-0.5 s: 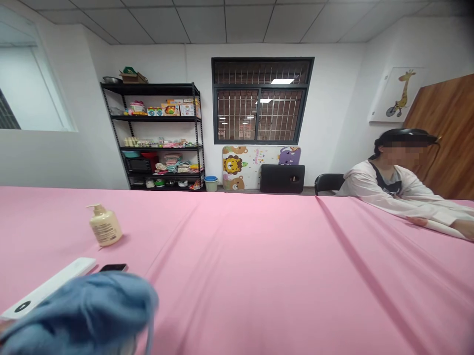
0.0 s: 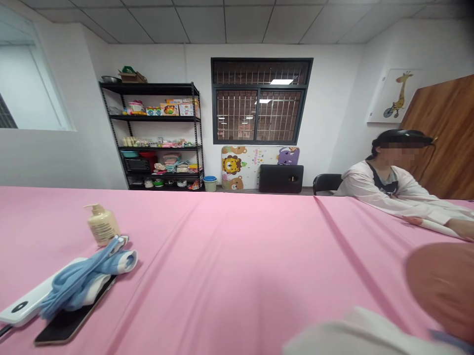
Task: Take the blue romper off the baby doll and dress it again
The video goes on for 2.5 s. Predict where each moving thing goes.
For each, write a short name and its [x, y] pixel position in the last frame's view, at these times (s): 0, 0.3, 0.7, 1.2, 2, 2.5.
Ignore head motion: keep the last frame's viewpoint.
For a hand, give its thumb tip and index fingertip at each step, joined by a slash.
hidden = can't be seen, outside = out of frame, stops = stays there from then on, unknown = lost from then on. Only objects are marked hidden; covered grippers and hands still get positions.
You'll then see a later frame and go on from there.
baby doll in white top: hidden hidden [245, 305] [241, 256] [240, 238] [239, 240]

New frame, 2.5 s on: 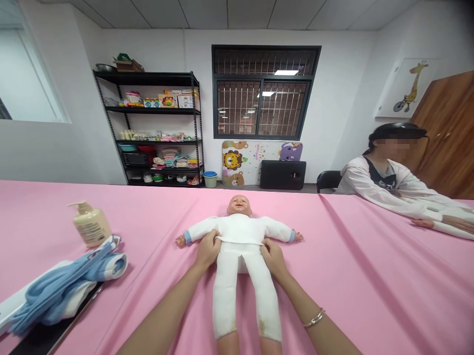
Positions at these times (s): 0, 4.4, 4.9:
blue romper: [68, 286] hidden outside

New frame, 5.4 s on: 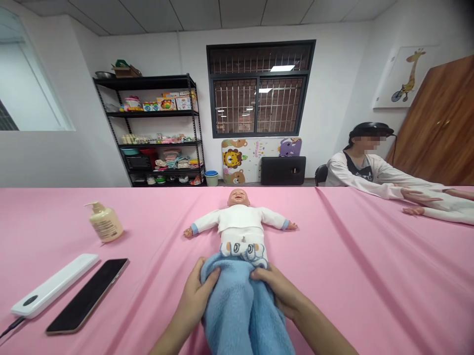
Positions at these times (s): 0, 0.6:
blue romper: [238, 296] [238, 274]
left hand: [220, 266]/[219, 272] [225, 231]/[228, 227]
right hand: [251, 277]/[243, 265] [248, 258]/[239, 244]

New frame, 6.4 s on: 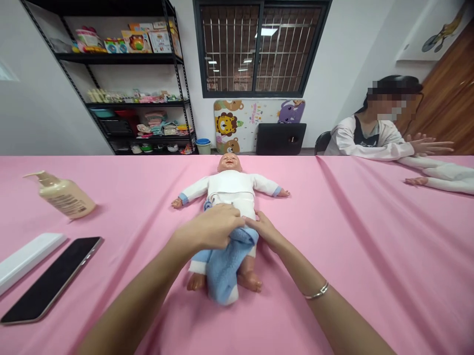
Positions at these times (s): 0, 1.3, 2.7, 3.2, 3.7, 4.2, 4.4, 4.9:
baby doll in white top: [233, 197] [233, 196] hidden hidden [232, 200] [230, 202] [228, 210] [227, 204]
blue romper: [226, 256] [234, 237] [238, 239] [240, 236] [235, 230] [232, 228] [227, 239] [226, 227]
left hand: [225, 232]/[234, 236] [236, 202]/[240, 197] [253, 223]/[251, 211] [248, 222]/[252, 202] [233, 206]/[243, 192] [216, 208]/[218, 204] [214, 212]/[214, 205] [210, 202]/[205, 196]
right hand: [244, 216]/[246, 211] [252, 209]/[239, 208] unknown

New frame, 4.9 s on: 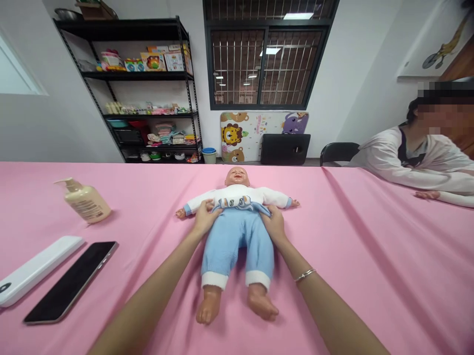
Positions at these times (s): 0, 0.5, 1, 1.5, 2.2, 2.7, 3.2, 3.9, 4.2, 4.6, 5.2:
blue romper: [238, 235] [239, 236] [249, 240] [249, 241] [246, 241] [246, 238] [246, 235] [242, 246] [241, 245] [239, 243] [240, 240]
right hand: [259, 210]/[258, 213] [262, 205]/[262, 201] [271, 201]/[271, 197] [267, 207]/[265, 206] [267, 202]/[267, 202] unknown

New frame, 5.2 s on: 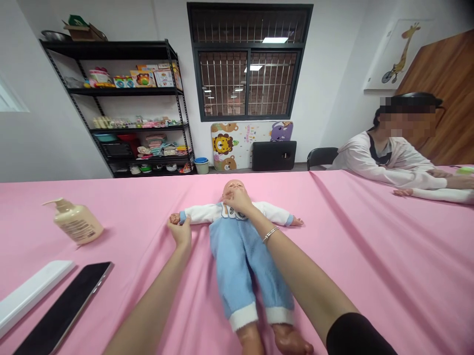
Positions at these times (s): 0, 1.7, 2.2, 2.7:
blue romper: [241, 248] [250, 257] [248, 253] [244, 256]
left hand: [189, 217]/[174, 215] [259, 229]/[263, 226] [255, 214]/[258, 203] [250, 213]/[259, 202]
right hand: [225, 199]/[225, 195] [268, 221]/[266, 224] [272, 220]/[268, 220] unknown

